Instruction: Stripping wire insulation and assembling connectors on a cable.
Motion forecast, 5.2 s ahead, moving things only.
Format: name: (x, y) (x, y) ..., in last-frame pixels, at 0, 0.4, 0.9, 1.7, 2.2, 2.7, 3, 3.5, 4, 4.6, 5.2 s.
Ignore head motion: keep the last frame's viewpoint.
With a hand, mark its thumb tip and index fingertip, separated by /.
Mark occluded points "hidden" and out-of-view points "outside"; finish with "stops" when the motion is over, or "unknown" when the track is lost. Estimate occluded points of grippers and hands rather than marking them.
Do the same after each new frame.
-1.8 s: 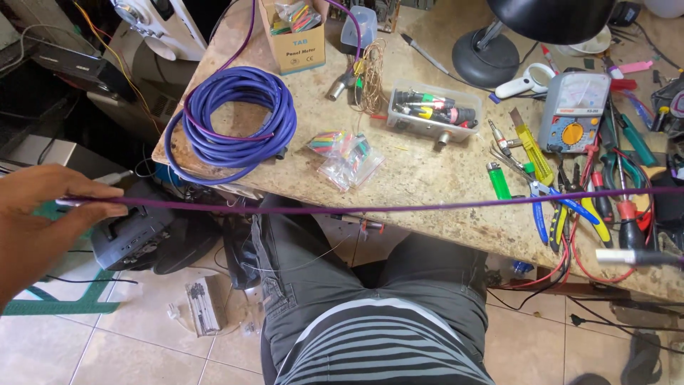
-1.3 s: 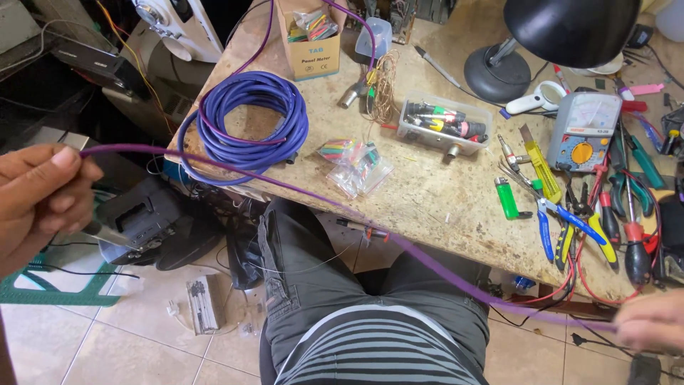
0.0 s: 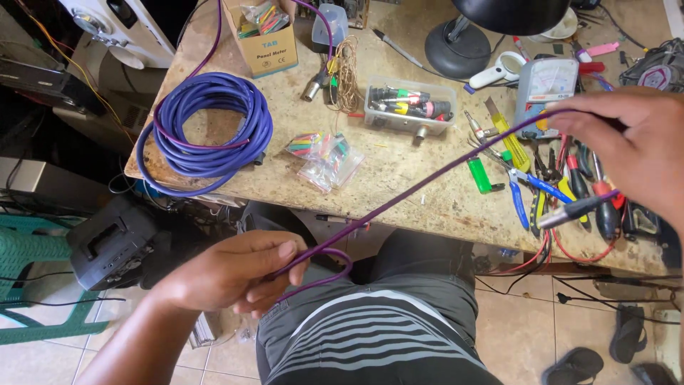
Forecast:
short purple cable with metal plugs on both ends: (358, 225) (294, 185) (349, 207) (344, 203) (316, 172) (303, 193) (287, 153) (306, 76) (284, 86) stops
purple cable with one bare end: (207, 58) (207, 58) (207, 58) (207, 58) (207, 58) (207, 58) (207, 58) (207, 58) (219, 55) (214, 70) (237, 93)
left hand: (292, 245)/(296, 279) (203, 170)/(231, 196) (346, 186)/(354, 212) (330, 172)/(343, 203) (288, 134)/(317, 148) (267, 159)/(288, 160) (246, 126)/(263, 130) (226, 141)/(223, 118) (219, 136)/(222, 129) (384, 185)/(387, 178) (399, 172)/(396, 157)
right hand: (553, 118)/(544, 111) (530, 209)/(521, 205) (341, 243)/(340, 265) (366, 170)/(347, 193) (339, 178)/(328, 170) (339, 188)/(311, 191) (317, 160)/(305, 153) (320, 84)/(321, 75) (297, 97)/(313, 90) (417, 149)/(415, 141) (564, 161)/(572, 151)

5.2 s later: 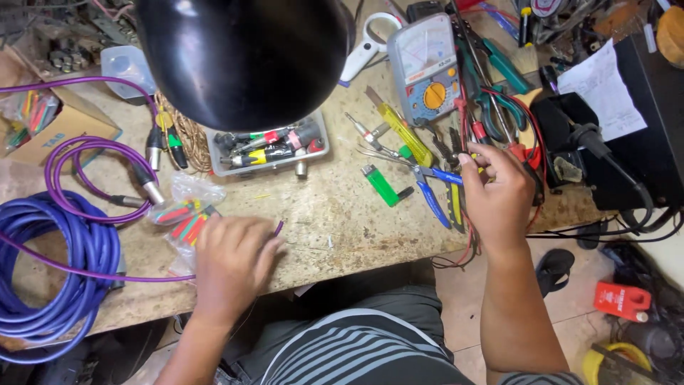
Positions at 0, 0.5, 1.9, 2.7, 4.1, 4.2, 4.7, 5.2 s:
purple cable with one bare end: (16, 246) (38, 252) (38, 252) (38, 252) (16, 269) (15, 271) stops
clear plastic box of connectors: (267, 144) (285, 131) (260, 114) stops
small silver connector sleeve: (379, 130) (379, 130) (382, 114) (311, 162) stops
green and black connector boot: (405, 153) (405, 153) (405, 153) hidden (301, 234) (301, 235) (296, 241) (295, 245)
blue-handled cutters: (434, 184) (434, 184) (508, 167) (494, 168) (469, 169) stops
left hand: (281, 236)/(271, 221) (264, 159)/(249, 148) (384, 123)/(380, 114) (311, 179)/(307, 153) (273, 253)/(278, 244) (273, 253)/(277, 245) (273, 256)/(275, 247) (269, 255)/(272, 249)
right hand: (460, 157)/(463, 145) (418, 147)/(412, 134) (428, 154)/(433, 137) (408, 167)/(409, 157) (305, 240)/(299, 225) (305, 240)/(298, 227) (301, 244)/(294, 233) (297, 250)/(291, 237)

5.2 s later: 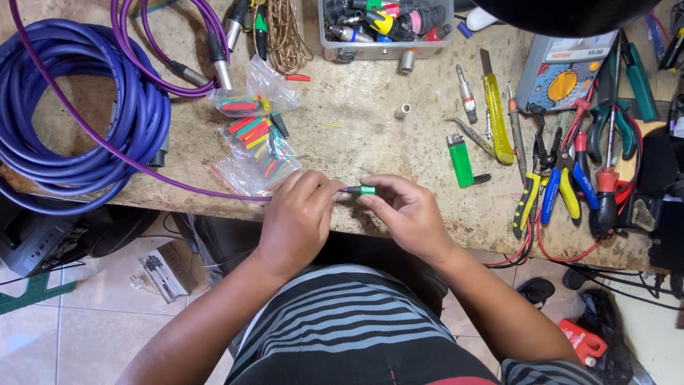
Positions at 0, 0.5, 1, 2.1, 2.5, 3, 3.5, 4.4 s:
purple cable with one bare end: (73, 113) (75, 124) (77, 126) (73, 113) (82, 118) (88, 129) (87, 129) (94, 132)
green and black connector boot: (361, 190) (364, 191) (366, 193) (368, 195) (368, 196) (370, 196) (366, 203) hidden
left hand: (336, 191)/(341, 186) (339, 192)/(338, 188) (340, 198)/(342, 193) (340, 214)/(348, 205) (341, 201)/(344, 194) (340, 207)/(349, 198) (340, 209)/(352, 201) (345, 204)/(347, 198)
right hand: (363, 196)/(361, 180) (356, 195)/(357, 182) (360, 200)/(355, 193) (356, 202)/(350, 208) (357, 206)/(355, 182) (365, 201)/(360, 194) (369, 190)/(364, 208) (361, 208)/(357, 201)

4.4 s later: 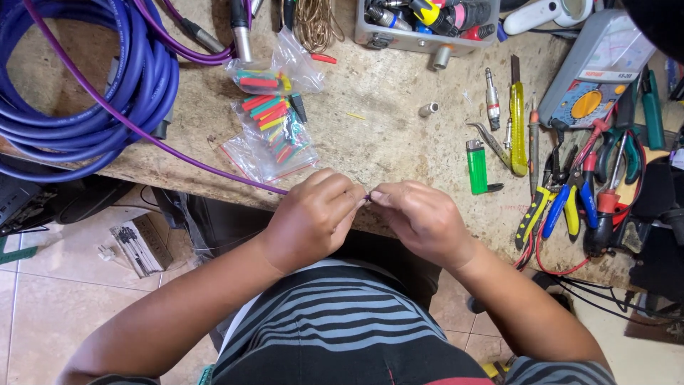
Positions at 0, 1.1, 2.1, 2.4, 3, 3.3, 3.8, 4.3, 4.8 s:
purple cable with one bare end: (91, 93) (102, 98) (88, 89) (88, 86) (80, 80) (77, 76) (59, 59) outside outside
green and black connector boot: hidden (378, 189) (361, 188) (359, 186) (350, 184) (340, 185) (327, 186) (308, 192) (265, 181)
left hand: (362, 201)/(364, 195) (350, 200)/(364, 189) (350, 194)/(349, 188) (336, 193)/(335, 191) (324, 191)/(324, 183) (319, 185)/(320, 184) (322, 190)/(322, 176) (317, 200)/(316, 189) (286, 185)/(276, 164)
right hand: (376, 206)/(374, 198) (379, 193)/(372, 185) (357, 190)/(354, 176) (357, 190)/(355, 177) (346, 191)/(345, 174) (336, 192)/(336, 176) (336, 195)/(335, 178) (355, 185)/(351, 181) (362, 149)/(361, 137)

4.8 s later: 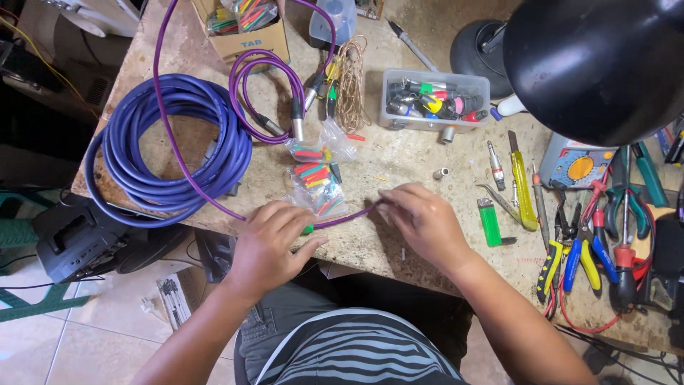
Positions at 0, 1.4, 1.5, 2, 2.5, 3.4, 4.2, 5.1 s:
small clear bag of colored heat-shrink tubes: (317, 150) (364, 207) (365, 208) (359, 210) (357, 208) (353, 218) (359, 220) (368, 210)
left hand: (323, 233)/(316, 215) (352, 200)/(351, 187) (354, 200)/(353, 189) (349, 203)/(347, 185) (339, 195)/(339, 181) (333, 209)/(329, 194) (343, 222)/(337, 192) (347, 211)/(342, 203)
right hand: (383, 205)/(383, 196) (382, 180)/(391, 191) (385, 181)/(388, 196) (376, 209)/(364, 206) (368, 220)/(364, 211) (364, 241)/(363, 216) (370, 238)/(382, 232) (379, 224)/(376, 216)

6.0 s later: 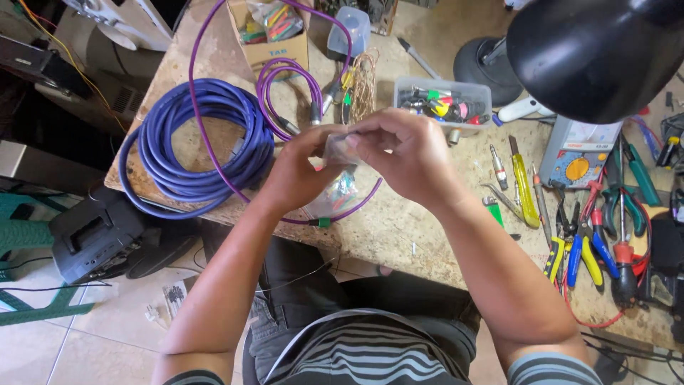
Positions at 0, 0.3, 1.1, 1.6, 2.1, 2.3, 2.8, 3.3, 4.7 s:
purple cable with one bare end: (196, 112) (196, 112) (196, 112) (207, 104) (209, 104) (213, 102) (213, 116) (215, 124) (213, 101)
green and black connector boot: (321, 222) (321, 222) (321, 222) (321, 222) (321, 222) (329, 215) (333, 213) (335, 213) (338, 229)
small clear bag of colored heat-shrink tubes: (338, 150) (298, 64) (287, 23) (273, 30) hidden hidden hidden hidden hidden
short black heat-shrink tube: hidden (402, 136) (451, 218) (444, 208) (425, 217) (432, 215) (422, 216) (425, 221) (410, 240)
left hand: (344, 160)/(347, 128) (297, 76)/(295, 64) (263, 49)/(278, 6) (387, 204)/(377, 190) (378, 195)/(372, 191) (386, 207)/(388, 201) (391, 218)/(399, 214) (393, 221)/(403, 219) (387, 247)/(399, 241)
right hand: (358, 140)/(356, 127) (409, 143)/(412, 134) (459, 222)/(459, 217) (449, 216)/(453, 208) (430, 224)/(431, 213) (436, 220)/(435, 212) (428, 217)/(426, 212) (428, 224)/(427, 217) (411, 244)/(409, 236)

